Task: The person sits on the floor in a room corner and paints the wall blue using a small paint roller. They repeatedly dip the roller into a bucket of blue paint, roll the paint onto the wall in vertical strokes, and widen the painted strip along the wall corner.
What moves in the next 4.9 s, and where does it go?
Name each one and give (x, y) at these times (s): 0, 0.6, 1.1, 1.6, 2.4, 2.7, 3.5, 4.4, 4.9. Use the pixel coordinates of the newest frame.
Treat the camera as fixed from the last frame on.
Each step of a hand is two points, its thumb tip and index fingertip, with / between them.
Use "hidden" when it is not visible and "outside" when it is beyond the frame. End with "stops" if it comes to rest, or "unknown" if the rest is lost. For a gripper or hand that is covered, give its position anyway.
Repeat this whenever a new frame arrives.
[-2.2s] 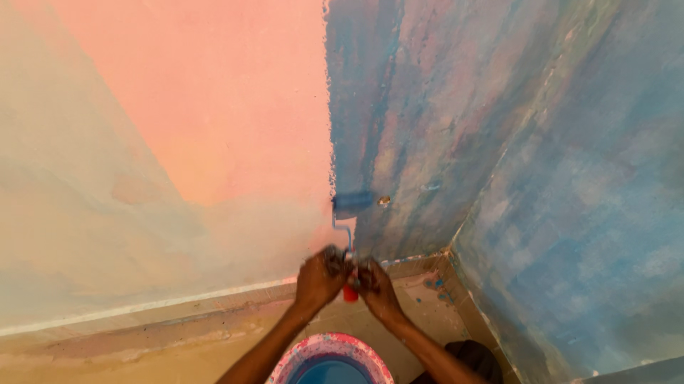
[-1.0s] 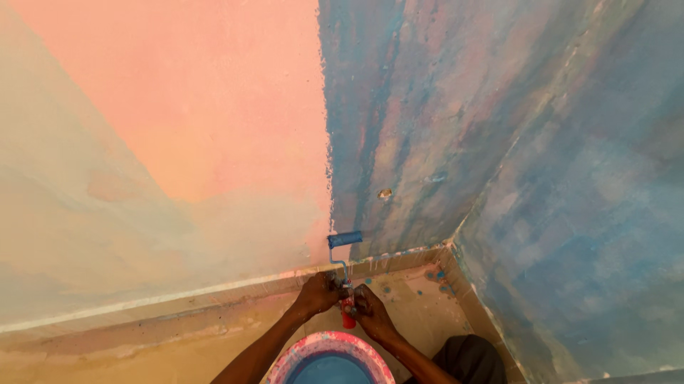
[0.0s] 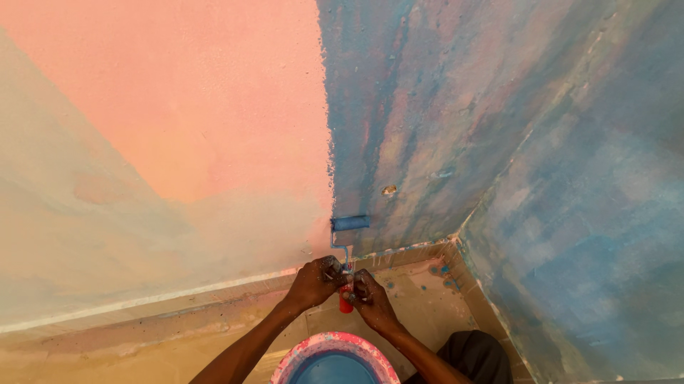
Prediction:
small paint roller with red handle: (347, 262) (347, 297) (348, 298) (349, 286) (349, 301) (351, 283) outside (378, 381) (399, 374)
left hand: (352, 277)/(339, 278) (360, 308)/(348, 314) (361, 310)/(349, 314) (362, 299)/(347, 303) (365, 312)/(353, 318) (360, 298)/(359, 297) (288, 333)/(299, 329) (290, 336)/(300, 331) (297, 345)/(308, 339)
right hand: (341, 293)/(346, 284) (346, 331)/(347, 316) (346, 333)/(348, 320) (345, 320)/(349, 311) (347, 334)/(347, 315) (351, 318)/(352, 302) outside/(398, 367) outside/(422, 353) outside/(448, 356)

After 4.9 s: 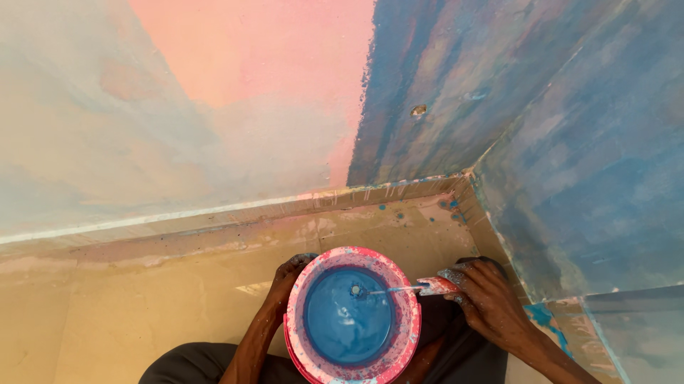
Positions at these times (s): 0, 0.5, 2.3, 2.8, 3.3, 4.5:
left hand: (311, 260)/(320, 256) (314, 259)/(322, 256) (323, 229)/(333, 228) unknown

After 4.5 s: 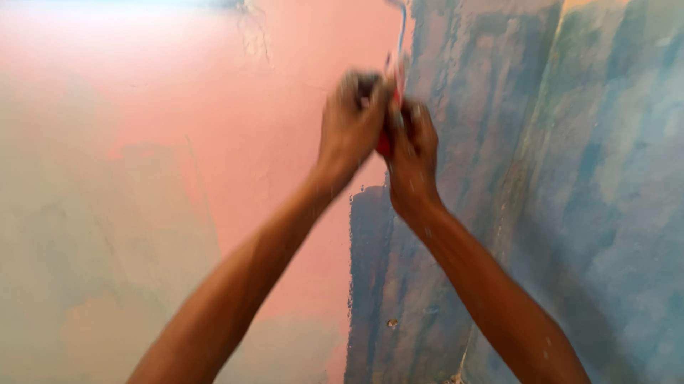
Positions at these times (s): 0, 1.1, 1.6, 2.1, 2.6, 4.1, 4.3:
small paint roller with red handle: (400, 59) outside outside outside (410, 39) (372, 56) (373, 92)
left hand: (384, 88)/(381, 98) outside/(389, 25) outside outside/(399, 22) (416, 42)/(401, 68) unknown
right hand: (399, 107)/(388, 107) (394, 30)/(386, 38) outside (414, 14)/(405, 28) (411, 67)/(404, 78) (382, 29)/(376, 38) (381, 73)/(376, 82)

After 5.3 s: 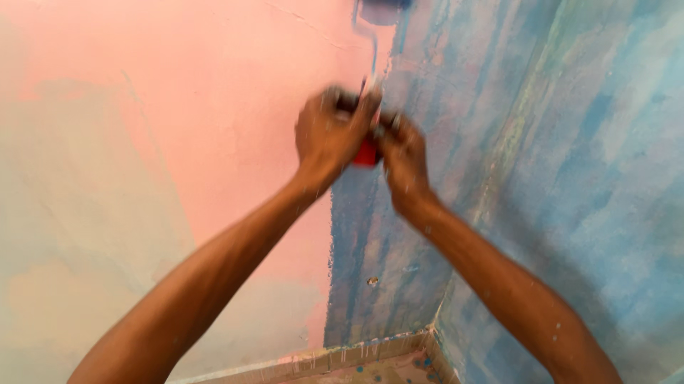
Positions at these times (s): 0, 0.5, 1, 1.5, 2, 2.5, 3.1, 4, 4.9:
small paint roller with red handle: (373, 77) (375, 115) (391, 70) (404, 65) (379, 171) (380, 140) (379, 114) (363, 218) (373, 155)
left hand: (381, 92)/(360, 114) (384, 130)/(364, 149) (396, 94)/(373, 118) (409, 98)/(381, 125) (388, 189)/(371, 203) (391, 156)/(371, 175) (386, 138)/(366, 161) (373, 231)/(362, 245) (374, 187)/(359, 204)
right hand: (373, 121)/(368, 119) (375, 157)/(371, 150) (390, 128)/(384, 122) (402, 133)/(394, 128) (379, 218)/(375, 209) (381, 187)/(377, 179) (382, 171)/(378, 163) (365, 259)/(365, 251) (372, 215)/(369, 204)

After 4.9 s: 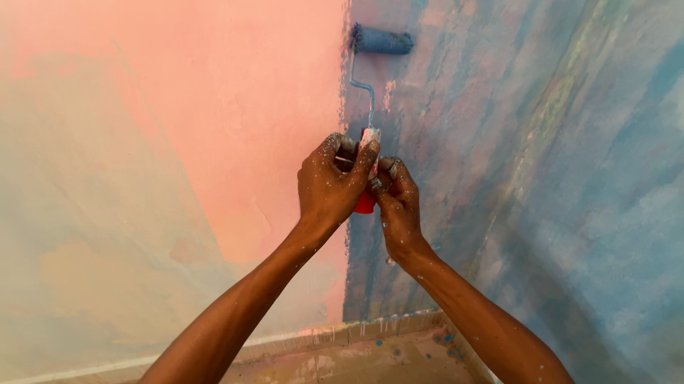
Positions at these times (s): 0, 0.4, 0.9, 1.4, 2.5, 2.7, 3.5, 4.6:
small paint roller with red handle: (371, 122) (370, 177) (367, 203) (372, 160) (383, 194) (405, 95) (428, 66) (384, 275)
left hand: (371, 154)/(357, 173) (375, 195)/(364, 207) (375, 214)/(364, 224) (374, 187)/(362, 198) (391, 209)/(379, 214) (412, 123)/(389, 137) (434, 85)/(406, 104) (392, 286)/(383, 291)
right hand: (371, 184)/(369, 173) (371, 222)/(371, 211) (367, 242)/(368, 231) (373, 216)/(372, 201) (384, 236)/(380, 220) (405, 151)/(401, 139) (422, 121)/(418, 109) (387, 311)/(384, 295)

